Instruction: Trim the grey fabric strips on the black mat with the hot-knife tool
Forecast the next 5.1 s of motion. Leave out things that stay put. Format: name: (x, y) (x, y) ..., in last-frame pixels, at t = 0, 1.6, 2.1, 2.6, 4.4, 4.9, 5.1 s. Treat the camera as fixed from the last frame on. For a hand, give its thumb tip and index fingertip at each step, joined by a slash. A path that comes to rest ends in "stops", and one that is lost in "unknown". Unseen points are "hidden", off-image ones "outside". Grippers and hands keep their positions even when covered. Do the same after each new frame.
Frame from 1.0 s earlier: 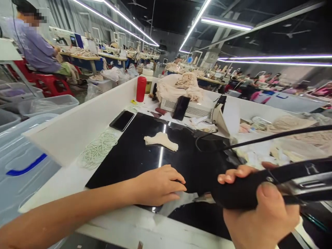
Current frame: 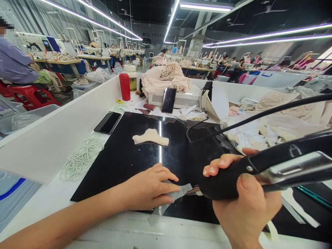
black hot-knife tool: (265, 172) (288, 147) stops
translucent grey fabric piece: (172, 197) (168, 194) (161, 169) (153, 137) hidden hidden hidden
left hand: (172, 202)/(181, 193) (167, 184)/(165, 186) (163, 168)/(164, 158) (150, 137)/(150, 130) unknown
right hand: (233, 167)/(242, 153) (211, 180)/(206, 168) (172, 168)/(171, 172) (160, 136)/(158, 140) unknown

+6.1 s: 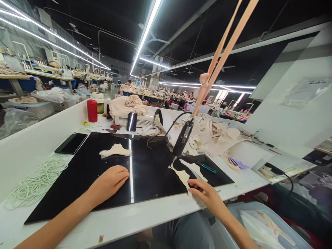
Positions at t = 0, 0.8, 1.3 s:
left hand: (127, 176)/(130, 179) (169, 197)/(176, 194) (177, 191)/(181, 185)

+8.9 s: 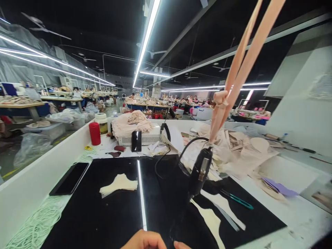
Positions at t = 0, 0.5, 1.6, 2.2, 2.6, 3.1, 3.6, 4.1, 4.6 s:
translucent grey fabric piece: hidden outside (157, 237) (149, 231) (157, 227) (156, 223) stops
stack of pale grey fabric pieces: (222, 205) (222, 205) (222, 205) (222, 205) (222, 205) (222, 205) (222, 205) (207, 190) (221, 204)

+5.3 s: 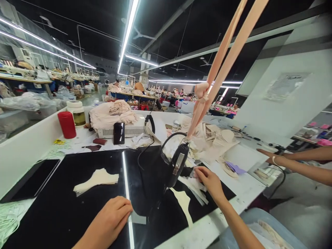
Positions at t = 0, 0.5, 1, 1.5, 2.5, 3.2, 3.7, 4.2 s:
translucent grey fabric piece: (193, 176) (194, 175) (192, 178) (192, 178) (213, 174) (212, 178) (168, 211) (152, 227)
stack of pale grey fabric pieces: (194, 186) (194, 185) (198, 186) (202, 185) (199, 188) (195, 187) stops
left hand: (128, 211)/(132, 215) (129, 213)/(132, 211) (153, 227)/(155, 227) (196, 200)/(197, 196) (196, 201)/(195, 194) (195, 210)/(205, 205) unknown
right hand: (195, 167)/(195, 169) (195, 169)/(195, 169) (193, 170)/(192, 172) (193, 172)/(192, 175) (225, 166)/(221, 166) (216, 168)/(210, 168) (171, 216)/(163, 215) (155, 223)/(148, 215)

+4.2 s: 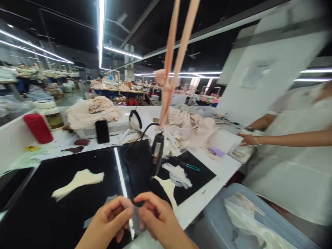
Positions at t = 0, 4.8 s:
translucent grey fabric piece: (106, 205) (106, 227)
translucent grey fabric piece: (135, 216) (112, 215)
left hand: (137, 207)/(131, 217) (107, 214)/(109, 218)
right hand: (136, 212)/(132, 206) (124, 211)/(128, 203)

